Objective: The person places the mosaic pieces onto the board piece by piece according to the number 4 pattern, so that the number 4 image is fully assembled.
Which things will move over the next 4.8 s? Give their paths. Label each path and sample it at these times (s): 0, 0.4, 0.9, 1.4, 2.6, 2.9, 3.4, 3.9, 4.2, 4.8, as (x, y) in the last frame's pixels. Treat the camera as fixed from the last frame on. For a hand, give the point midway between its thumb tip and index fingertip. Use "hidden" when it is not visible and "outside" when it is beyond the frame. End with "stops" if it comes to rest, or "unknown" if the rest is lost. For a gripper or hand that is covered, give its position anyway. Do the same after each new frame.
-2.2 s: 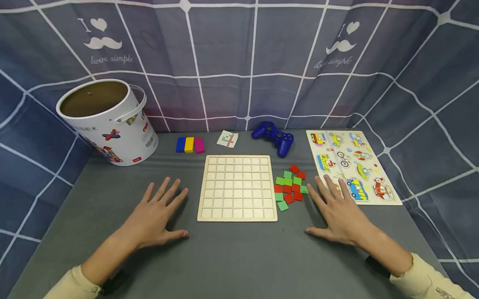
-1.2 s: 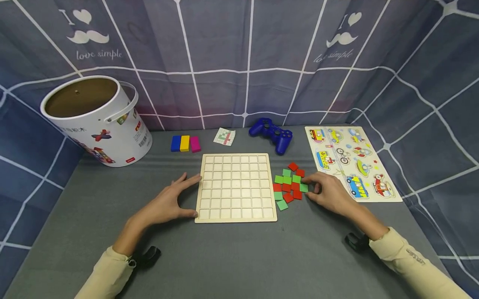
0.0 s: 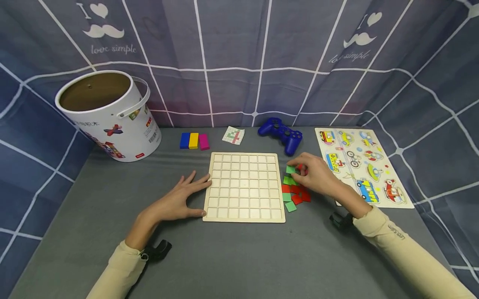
green square mosaic tile: (291, 169) (275, 161) (260, 161) (255, 159) stops
green square mosaic tile: (296, 174) (296, 174) (296, 174) (296, 174) (296, 174) (295, 174) (290, 169) (290, 166) (279, 163) (255, 166)
right hand: (289, 171) (273, 163) (258, 160) (252, 159) (292, 170) (291, 174) (287, 168) (288, 168) (277, 165) (252, 167)

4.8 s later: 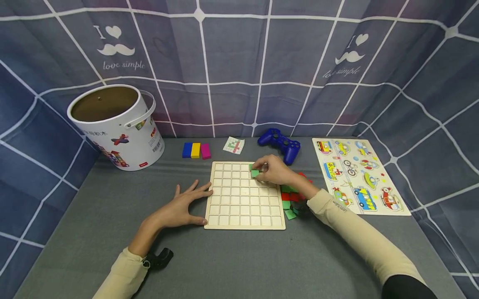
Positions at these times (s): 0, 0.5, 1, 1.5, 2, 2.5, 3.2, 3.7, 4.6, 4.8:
green square mosaic tile: (255, 174) (246, 175) stops
lime green square mosaic tile: (285, 189) (285, 189) (285, 189) (285, 189) (285, 189) (284, 187) (280, 179) (254, 182) (236, 183) (236, 183)
right hand: (252, 175) (243, 176) (245, 171) (276, 177) (280, 185) (283, 188) (279, 181) (252, 183) (234, 185) (233, 185)

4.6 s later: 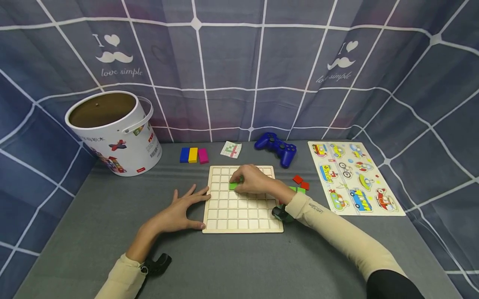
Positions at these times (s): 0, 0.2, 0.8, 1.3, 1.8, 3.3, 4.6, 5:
lime green square mosaic tile: (291, 190) (291, 190) (291, 190) (291, 190) (292, 189) (250, 189) (224, 194) (224, 194)
right hand: (232, 189) (231, 188) (251, 181) (286, 185) (289, 191) (247, 191) (219, 197) (230, 189)

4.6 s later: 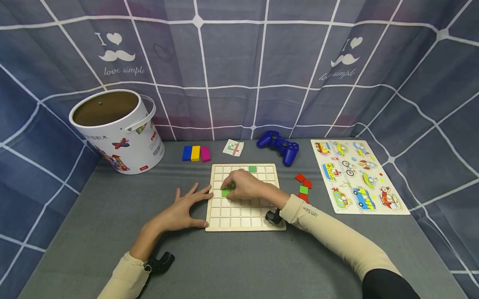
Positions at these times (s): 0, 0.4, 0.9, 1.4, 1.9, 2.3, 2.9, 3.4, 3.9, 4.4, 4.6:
green square mosaic tile: (290, 215) (290, 215) (290, 215) (290, 215) (290, 215) (291, 217) (281, 209) (248, 203) (232, 202) (226, 201) (226, 201)
right hand: (221, 195) (233, 187) (271, 182) (286, 202) (289, 217) (290, 219) (280, 212) (246, 206) (229, 204) (223, 204) (223, 204)

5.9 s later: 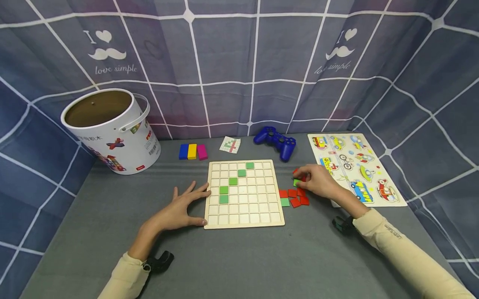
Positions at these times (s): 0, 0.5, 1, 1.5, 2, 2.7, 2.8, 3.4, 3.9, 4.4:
lime green square mosaic tile: (297, 183) (290, 182) (289, 182) (274, 174) (251, 189) (234, 198) stops
right hand: (295, 182) (289, 184) (288, 184) (272, 177) (248, 192) (230, 201) (229, 201) (256, 188) (282, 201) (285, 208)

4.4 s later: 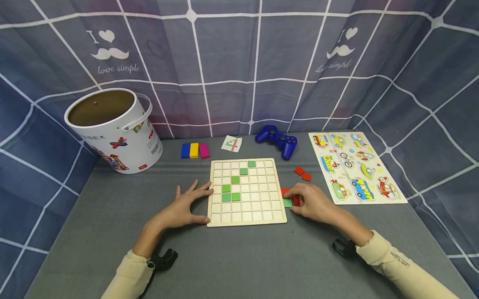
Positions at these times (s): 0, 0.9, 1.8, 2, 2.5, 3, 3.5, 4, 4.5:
green square mosaic tile: (287, 203) (267, 195) (245, 197) stops
red square mosaic tile: (299, 171) (299, 171) (299, 171) (299, 171) (299, 171) (299, 170) (287, 168) (261, 171) (253, 172)
right hand: (287, 205) (264, 198) (242, 199) (249, 193) (288, 173) (299, 172) (286, 170) (261, 172) (252, 172)

